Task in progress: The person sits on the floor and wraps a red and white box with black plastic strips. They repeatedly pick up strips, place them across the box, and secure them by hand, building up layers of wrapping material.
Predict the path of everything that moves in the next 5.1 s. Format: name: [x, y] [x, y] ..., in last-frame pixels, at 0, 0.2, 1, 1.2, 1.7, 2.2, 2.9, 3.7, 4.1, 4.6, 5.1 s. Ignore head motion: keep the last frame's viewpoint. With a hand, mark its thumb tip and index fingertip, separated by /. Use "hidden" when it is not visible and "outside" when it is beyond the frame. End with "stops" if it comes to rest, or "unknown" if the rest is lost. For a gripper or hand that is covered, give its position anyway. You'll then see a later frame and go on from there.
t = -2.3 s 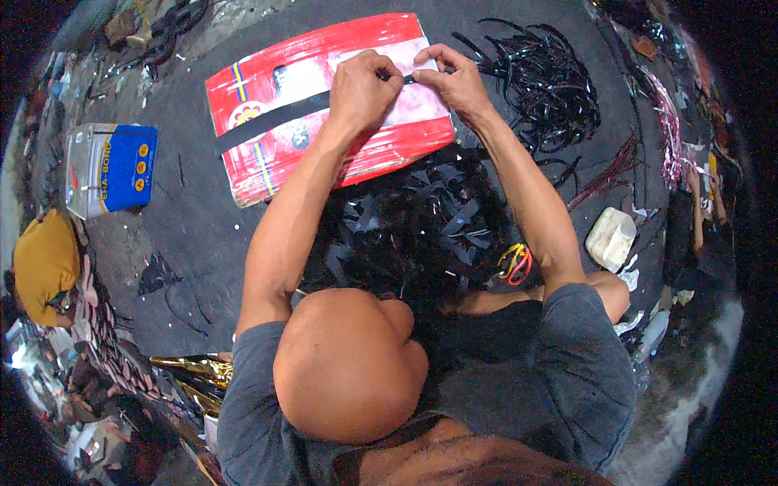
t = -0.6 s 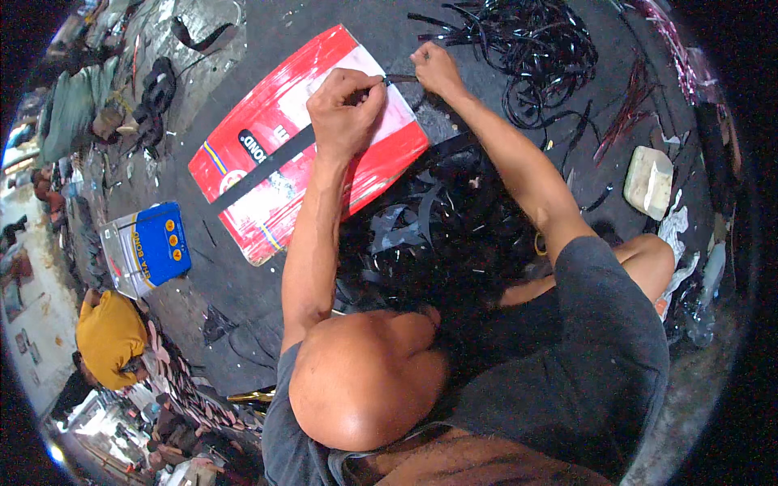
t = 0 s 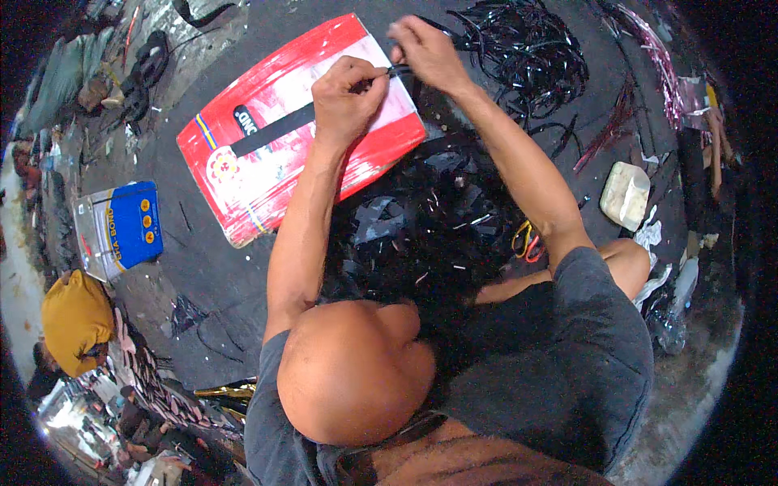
black plastic strip: [310, 114] [310, 111] [421, 77] [424, 80] [435, 80] [466, 105] hidden hidden hidden hidden hidden
black plastic strip: hidden hidden hidden hidden hidden hidden hidden [444, 179] [420, 148] [271, 233] [298, 206]
left hand: [384, 76]/[383, 72] [389, 75]/[387, 72] [389, 75]/[389, 72] [391, 75]/[391, 70] [387, 88]/[395, 75] [401, 102]/[408, 70] [426, 132]/[433, 106] [372, 198]/[360, 168] [285, 199]/[269, 173] [389, 185]/[354, 208] [419, 243]/[409, 242]
right hand: [398, 30]/[399, 36] [381, 32]/[387, 35] [441, 60]/[448, 63] [447, 66]/[454, 62] [457, 63]/[463, 58] [488, 68]/[492, 65] [427, 180]/[428, 157] [529, 198]/[532, 180] [566, 162]/[553, 155] [388, 179]/[371, 176] [439, 210]/[414, 216]

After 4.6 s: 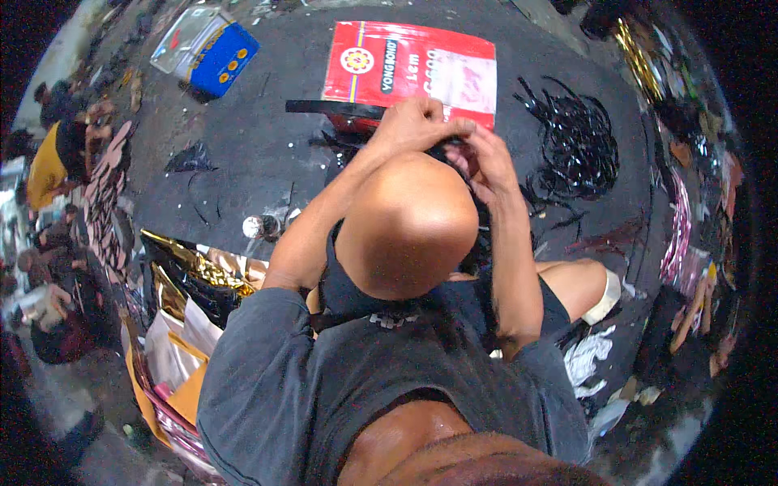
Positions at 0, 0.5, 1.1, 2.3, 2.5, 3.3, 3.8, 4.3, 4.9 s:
black plastic strip: [365, 112] [387, 116] [567, 178] [463, 95] [414, 86] [403, 82] stops
left hand: [461, 130]/[429, 133] [453, 181]/[440, 186] [381, 178]/[375, 175] [397, 129]/[389, 134] [290, 111]/[287, 111] [475, 94]/[476, 84] [475, 95]/[475, 86] [477, 92]/[474, 88] [483, 93]/[482, 88]
right hand: [459, 130]/[449, 124] [471, 178]/[453, 173] [640, 193]/[636, 193] [537, 76]/[533, 76] [505, 79]/[504, 80] [486, 92]/[489, 85] [488, 97]/[489, 88] [489, 93]/[491, 88] [492, 87]/[493, 95]

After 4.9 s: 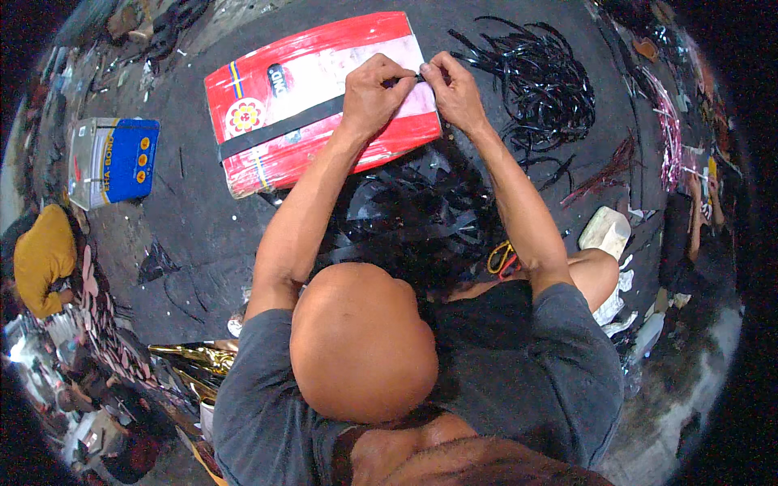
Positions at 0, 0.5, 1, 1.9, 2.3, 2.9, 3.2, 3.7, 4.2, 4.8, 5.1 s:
black plastic strip: [316, 113] [321, 112] [323, 106] [329, 101] [335, 102] [442, 92] [466, 97] [483, 103] [537, 132] hidden hidden
left hand: [414, 81]/[411, 76] [420, 81]/[418, 77] [418, 81]/[418, 76] [418, 82]/[415, 79] [418, 83]/[417, 79] [421, 84]/[421, 81] [421, 86]/[422, 82] [412, 102]/[435, 87] [421, 108]/[435, 84] [430, 202]/[438, 185] [446, 171]/[436, 168]
right hand: [423, 67]/[428, 75] [424, 41]/[434, 50] [431, 56]/[438, 63] [429, 37]/[433, 47] [427, 48]/[426, 58] [478, 88]/[484, 89] [501, 90]/[505, 92] [514, 92]/[516, 93] [594, 104]/[590, 107] [405, 201]/[407, 192] [469, 199]/[464, 202]

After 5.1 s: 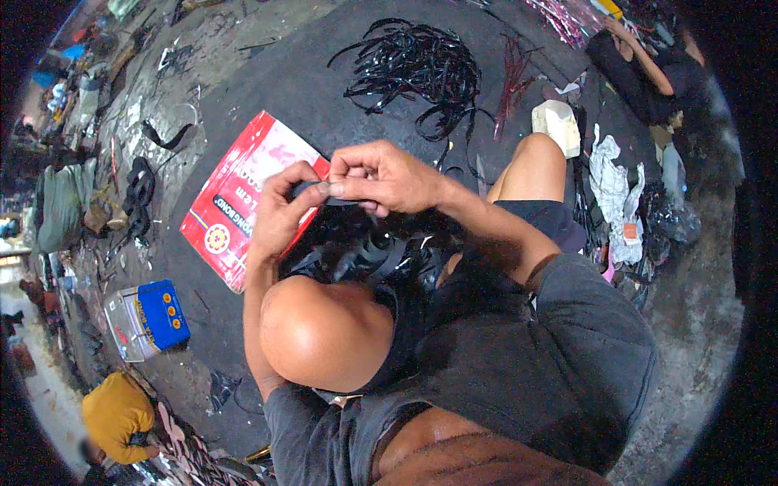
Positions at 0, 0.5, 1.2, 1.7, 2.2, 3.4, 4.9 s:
black plastic strip: [319, 193] [253, 211] [250, 207] [249, 207] [249, 205] [257, 196] [331, 132]
left hand: [321, 189]/[318, 192] [195, 273]/[189, 274] [294, 153]/[287, 146] [292, 153]/[289, 149] [292, 152]/[289, 151] [299, 141]/[297, 139] [301, 139]/[299, 138]
right hand: [337, 194]/[345, 198] [301, 161]/[308, 163] [298, 147]/[293, 139] [301, 148]/[297, 140] [298, 142]/[295, 131] [301, 113]/[308, 117] [345, 116]/[352, 117]

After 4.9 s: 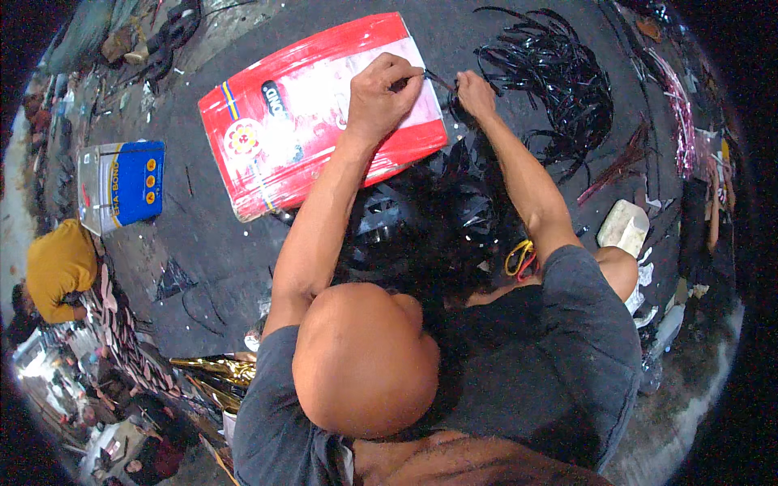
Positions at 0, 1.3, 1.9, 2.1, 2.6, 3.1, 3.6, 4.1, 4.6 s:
black plastic strip: hidden hidden hidden hidden [468, 250] [527, 331] [646, 201] [625, 250] [500, 80]
left hand: [419, 76]/[417, 73] [427, 102]/[437, 77] [450, 176]/[460, 150] [431, 213]/[444, 190] [385, 243]/[391, 222] [461, 382]/[583, 218] [542, 258]/[527, 242] [528, 330]/[641, 213] [252, 166]/[259, 116]
right hand: [457, 72]/[462, 76] [491, 112]/[499, 122] [470, 169]/[480, 160] [441, 193]/[454, 179] [561, 253]/[557, 232] [552, 320]/[558, 292] unknown

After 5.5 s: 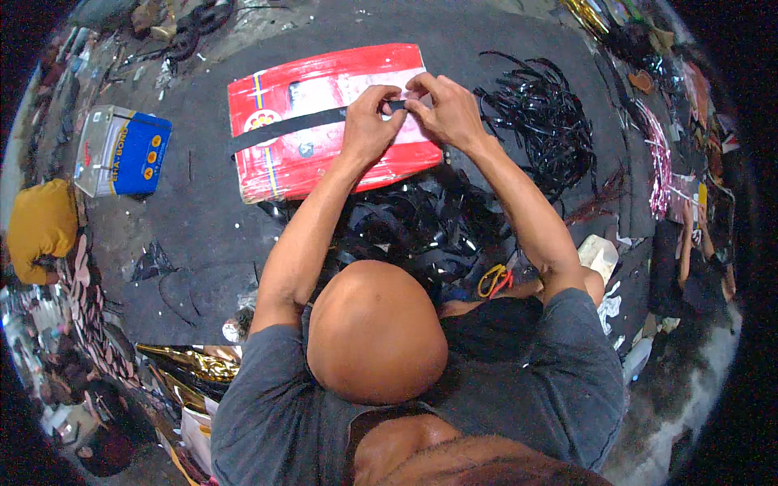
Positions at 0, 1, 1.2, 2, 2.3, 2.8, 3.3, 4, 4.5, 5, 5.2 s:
black plastic strip: [316, 119] [321, 114] [321, 115] [327, 127] [335, 122] [333, 123] [337, 117] [354, 109] [440, 116] [439, 124] [439, 134]
left hand: [404, 109]/[401, 90] [406, 114]/[404, 103] [405, 111]/[402, 103] [418, 106]/[416, 102] [428, 106]/[426, 102] [426, 106]/[425, 102] [423, 108]/[424, 104] [423, 106]/[424, 103] [426, 105]/[427, 103] [413, 123]/[426, 108] [421, 125]/[438, 104]
right hand: [411, 103]/[415, 87] [420, 112]/[422, 102] [419, 108]/[422, 99] [425, 96]/[434, 104] [446, 96]/[441, 105] [430, 76]/[433, 84] [443, 109]/[446, 112] [433, 74]/[432, 81] [450, 106]/[451, 113] [454, 114]/[458, 118] [455, 118]/[461, 123]

